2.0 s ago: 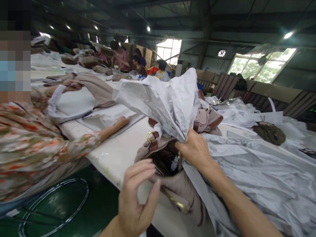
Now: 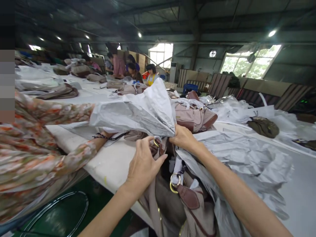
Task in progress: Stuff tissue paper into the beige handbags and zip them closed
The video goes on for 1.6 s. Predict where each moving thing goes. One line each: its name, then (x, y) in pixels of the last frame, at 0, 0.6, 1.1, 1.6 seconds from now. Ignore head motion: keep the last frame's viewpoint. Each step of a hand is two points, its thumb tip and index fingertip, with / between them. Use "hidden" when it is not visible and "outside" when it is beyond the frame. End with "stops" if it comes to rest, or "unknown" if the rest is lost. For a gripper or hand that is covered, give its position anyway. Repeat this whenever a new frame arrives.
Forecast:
beige corduroy handbag with gold zipper: (175, 191) (174, 191) (186, 181) (187, 185)
crumpled white tissue paper: (141, 112) (207, 146) (202, 149) (210, 142)
left hand: (161, 153)/(154, 141) (160, 153)/(159, 147) (175, 140)/(170, 145) (175, 147)/(169, 149)
right hand: (169, 140)/(166, 130) (225, 167)/(221, 161) (218, 168)/(217, 160) (221, 160)/(232, 146)

